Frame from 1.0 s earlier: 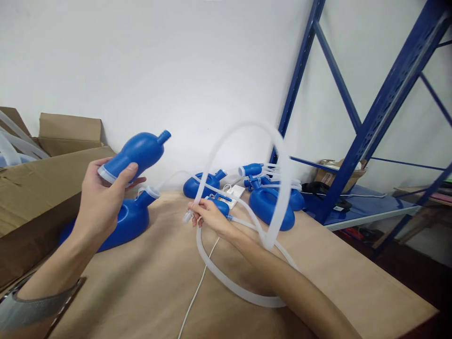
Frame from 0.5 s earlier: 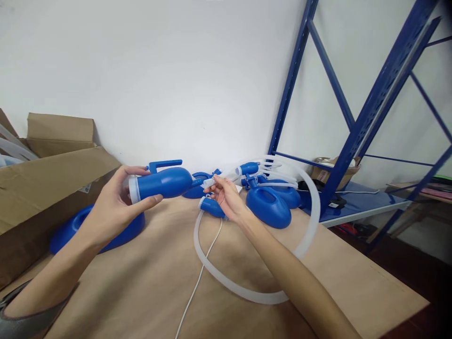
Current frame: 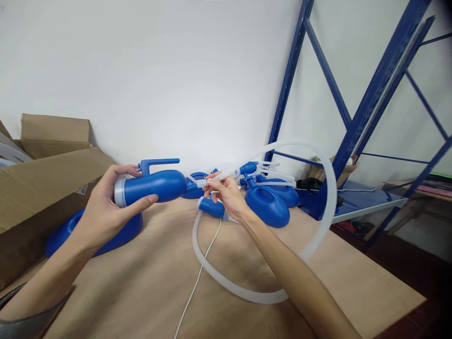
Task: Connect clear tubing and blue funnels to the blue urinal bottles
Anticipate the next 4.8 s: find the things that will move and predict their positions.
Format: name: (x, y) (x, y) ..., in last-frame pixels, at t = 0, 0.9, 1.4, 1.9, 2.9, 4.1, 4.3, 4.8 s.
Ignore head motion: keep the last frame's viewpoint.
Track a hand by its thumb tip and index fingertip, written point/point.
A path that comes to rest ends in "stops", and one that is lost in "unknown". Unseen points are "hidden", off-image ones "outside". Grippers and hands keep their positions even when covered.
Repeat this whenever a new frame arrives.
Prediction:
blue funnel with handle: (153, 186) (140, 186) (121, 183) (126, 182) (138, 211) (139, 192) (144, 191) (144, 196)
clear corrugated tube: (331, 184) (369, 199) (361, 200) (391, 203) (415, 188) (336, 225) (344, 225) (336, 222)
left hand: (155, 194)/(137, 177) (142, 191)/(128, 173) (126, 184)/(104, 166) (130, 185)/(111, 169) (162, 218)/(126, 208) (126, 168)/(130, 171) (124, 162)/(136, 169) (147, 178)/(136, 183)
right hand: (206, 179)/(207, 180) (203, 177)/(205, 185) (186, 175)/(188, 181) (187, 179)/(185, 181) (189, 184)/(187, 189) (188, 205)/(191, 203) (190, 203)/(189, 196) (180, 207)/(183, 199)

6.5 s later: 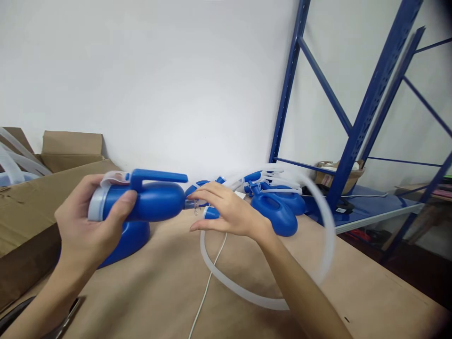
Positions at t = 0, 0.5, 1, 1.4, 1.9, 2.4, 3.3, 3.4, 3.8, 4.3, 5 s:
blue funnel with handle: (143, 201) (145, 203) (142, 213) (144, 210) (146, 204) (137, 194) (133, 193) (134, 193) (135, 193) (136, 194) (144, 195)
clear corrugated tube: (329, 226) (348, 236) (326, 232) (349, 234) (361, 234) (347, 234) (361, 234) (363, 235) (364, 236) (365, 237) (368, 236)
left hand: (132, 189)/(122, 187) (132, 179)/(128, 187) (132, 205)/(115, 199) (133, 204)/(114, 199) (136, 187)/(127, 185) (126, 182)/(116, 181) (120, 182)/(108, 181) (122, 183)/(109, 181) (123, 183)/(111, 180) (124, 183)/(111, 180) (133, 183)/(122, 184)
right hand: (186, 231)/(186, 202) (187, 216)/(194, 208) (188, 222)/(197, 215) (187, 223)/(200, 212) (186, 222)/(198, 207) (197, 206)/(204, 206) (190, 200)/(184, 209) (192, 199)/(183, 208) (192, 199)/(180, 197) (193, 198)/(186, 204) (192, 203)/(185, 208)

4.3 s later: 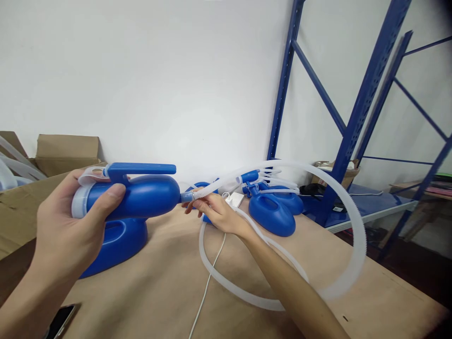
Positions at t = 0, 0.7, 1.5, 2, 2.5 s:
left hand: (121, 187)/(108, 183) (130, 186)/(119, 187) (130, 186)/(116, 187) unknown

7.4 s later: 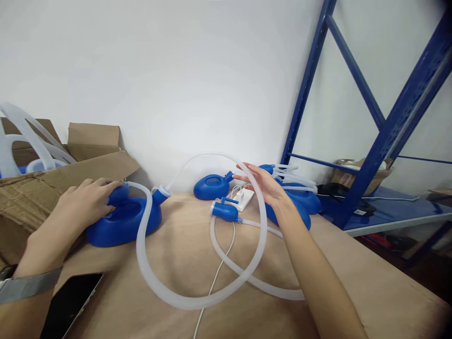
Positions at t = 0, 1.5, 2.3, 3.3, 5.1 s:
blue funnel with handle: (113, 196) (134, 191) (150, 194) (152, 190) (140, 181)
clear corrugated tube: (244, 278) (416, 229) (325, 305) (293, 250) (250, 228)
blue urinal bottle: (124, 223) (152, 206) (166, 208) (155, 223) (148, 212)
left hand: (112, 199)/(121, 185) (141, 194)/(131, 185) (153, 196)/(149, 187) (150, 191)/(147, 183) (164, 209)/(162, 190)
right hand: (247, 165)/(242, 164) (395, 165)/(359, 142) (198, 196)/(210, 181) (176, 223)/(177, 196) (171, 187)/(167, 190)

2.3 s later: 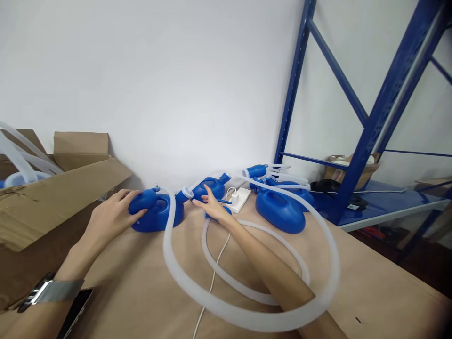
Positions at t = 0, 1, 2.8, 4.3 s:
blue funnel with handle: (143, 202) (140, 198) (133, 185) (133, 185)
clear corrugated tube: (321, 303) (287, 250) (246, 230) (168, 336)
blue urinal bottle: (158, 215) (143, 233) (137, 222) (142, 212)
left hand: (144, 204)/(140, 194) (141, 198)/(138, 191) (157, 216)/(154, 197) (167, 225)/(169, 203)
right hand: (192, 201)/(204, 185) (168, 230)/(170, 202) (164, 193)/(160, 196) (178, 217)/(175, 198)

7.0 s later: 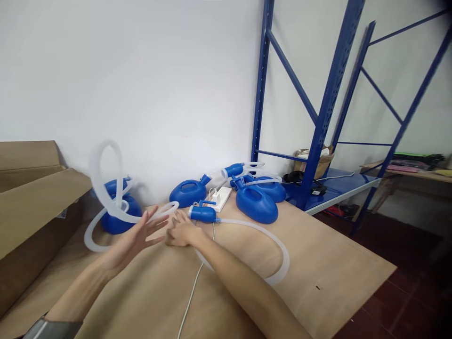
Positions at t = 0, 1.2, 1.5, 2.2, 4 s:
clear corrugated tube: (99, 193) (73, 310) (73, 279) (78, 275) (97, 312)
blue funnel with handle: (203, 214) (218, 175) (201, 186) (218, 173) (196, 248)
clear corrugated tube: (281, 273) (246, 260) (253, 273) (246, 262) (287, 237)
left hand: (147, 208)/(158, 206) (160, 267)/(172, 268) (171, 232)/(170, 232) (179, 203)/(177, 199) unknown
right hand: (165, 244)/(166, 232) (213, 193)/(211, 154) (198, 204)/(195, 154) (210, 189)/(214, 148) (202, 243)/(186, 232)

